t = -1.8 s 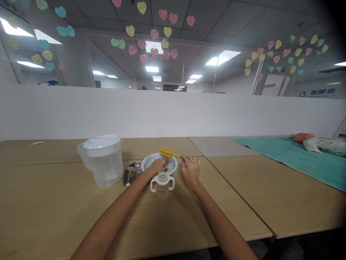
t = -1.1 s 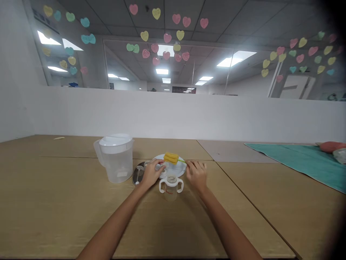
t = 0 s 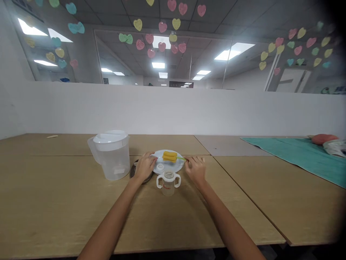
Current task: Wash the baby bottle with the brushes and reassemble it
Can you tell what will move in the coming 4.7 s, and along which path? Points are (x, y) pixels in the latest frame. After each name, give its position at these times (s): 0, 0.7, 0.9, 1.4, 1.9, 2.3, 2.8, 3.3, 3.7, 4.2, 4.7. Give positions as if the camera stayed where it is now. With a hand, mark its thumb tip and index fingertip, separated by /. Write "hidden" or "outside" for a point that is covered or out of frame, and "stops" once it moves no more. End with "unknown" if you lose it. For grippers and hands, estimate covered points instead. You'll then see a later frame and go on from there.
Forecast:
clear baby bottle with white handles: (169, 183) (169, 183) (169, 183) (169, 183) (169, 183) (169, 183) (169, 183) (169, 183) (167, 187) (157, 161) (158, 154)
yellow sponge brush with green handle: (177, 157) (174, 161) (175, 159) (173, 163) (174, 164) (177, 160) (178, 159) (186, 148) (182, 148) (175, 151) (169, 151)
white bottle collar with clear nipple: (160, 167) (155, 168) (154, 163) (144, 158) (146, 169) (146, 169) (147, 172) (144, 172) (144, 172) hidden hidden
left hand: (155, 159)/(156, 160) (159, 167)/(156, 168) (155, 163)/(155, 164) (146, 161)/(145, 154) (147, 169)/(146, 163) (149, 170)/(147, 165) (148, 173)/(146, 161) (169, 184)/(163, 166) (170, 194)/(166, 172) (162, 166)/(160, 154) (161, 156)/(167, 145)
right hand: (188, 160)/(184, 159) (187, 162)/(183, 161) (188, 163)/(183, 160) (187, 164)/(182, 163) (188, 164)/(183, 163) (190, 162)/(186, 161) (190, 161)/(186, 160) (193, 159)/(189, 154) (188, 157)/(184, 155) (188, 152)/(185, 155) (177, 150)/(178, 153)

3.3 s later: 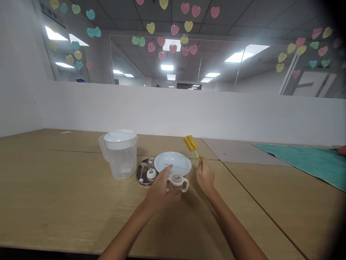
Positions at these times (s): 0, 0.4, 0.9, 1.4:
clear baby bottle with white handles: (176, 187) (174, 191) (164, 163) (166, 156)
yellow sponge brush with green handle: (195, 151) (191, 150) (184, 154) (177, 153)
left hand: (177, 188)/(171, 168) (178, 198)/(174, 175) (170, 168)/(168, 155) (169, 157)/(176, 147)
right hand: (202, 163)/(198, 158) (197, 161)/(193, 158) (198, 155)/(194, 158) (185, 153)/(186, 156)

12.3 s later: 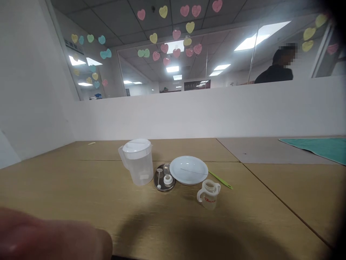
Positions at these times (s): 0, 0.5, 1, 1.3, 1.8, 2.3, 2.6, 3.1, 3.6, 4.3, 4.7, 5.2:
clear baby bottle with white handles: (209, 195) (209, 195) (209, 195) (209, 195) (209, 195) (200, 192) stops
bottle straw with white weighted ball: (159, 178) (159, 178) (159, 178) hidden hidden hidden hidden (163, 177) (166, 159) (182, 166) (180, 166) (183, 170)
thin wire straw brush: (190, 171) (190, 171) (190, 171) (190, 171) (190, 171) (190, 171) (190, 171) (190, 171) (190, 171) (195, 165) (189, 161) (189, 165)

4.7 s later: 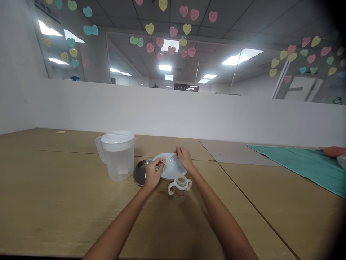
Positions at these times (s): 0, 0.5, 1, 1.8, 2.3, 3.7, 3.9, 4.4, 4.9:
bottle straw with white weighted ball: (162, 163) (165, 167) (164, 167) (165, 167) (163, 163) (163, 161) (163, 161) (168, 164) (170, 170)
thin wire straw brush: (171, 157) (172, 160) (172, 159) (174, 158) hidden hidden hidden (170, 156) (189, 140)
left hand: (164, 162)/(166, 159) (167, 166)/(168, 163) (167, 166)/(168, 163) (168, 166)/(169, 164) (166, 162)/(167, 160) (167, 161)/(170, 159) (168, 162)/(170, 160) (171, 166)/(173, 168) (174, 170)/(174, 169)
right hand: (177, 146)/(174, 153) (175, 147)/(174, 157) (176, 146)/(175, 155) (180, 144)/(179, 153) (164, 155)/(166, 161) (163, 155)/(164, 157) (163, 156)/(165, 159) (172, 147)/(174, 153) (209, 131)/(205, 133)

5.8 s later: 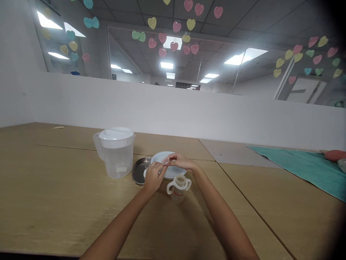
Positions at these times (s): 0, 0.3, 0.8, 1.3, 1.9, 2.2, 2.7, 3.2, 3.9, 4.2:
clear baby bottle with white handles: (178, 188) (178, 188) (178, 188) (178, 188) (178, 188) (178, 188) (178, 188) (178, 188) (176, 188) (171, 186)
white bottle collar with clear nipple: (146, 173) (146, 172) (147, 171) (148, 170) (158, 168) (160, 170) (155, 165) (166, 158) (174, 169) (172, 174)
bottle straw with white weighted ball: (166, 162) (176, 167) (178, 156) (176, 164) (177, 193) (177, 193) (177, 193) (177, 193) hidden hidden
thin wire straw brush: (172, 162) (167, 168) (167, 168) (167, 168) (167, 168) hidden hidden hidden hidden hidden
left hand: (166, 167)/(167, 169) (151, 164)/(151, 167) (150, 169)/(149, 170) (150, 168)/(146, 170) (155, 163)/(153, 166) (157, 165)/(157, 169) (151, 156)/(151, 163) (152, 162)/(151, 155) (179, 190)/(170, 162) (173, 188)/(166, 160)
right hand: (166, 164)/(162, 163) (175, 167)/(173, 168) (174, 149)/(172, 151) (172, 166)/(172, 167) (176, 180)/(171, 164) (152, 183)/(155, 171) (147, 173)/(150, 158) (162, 161)/(162, 152) (173, 169)/(172, 170) (172, 174)/(169, 170)

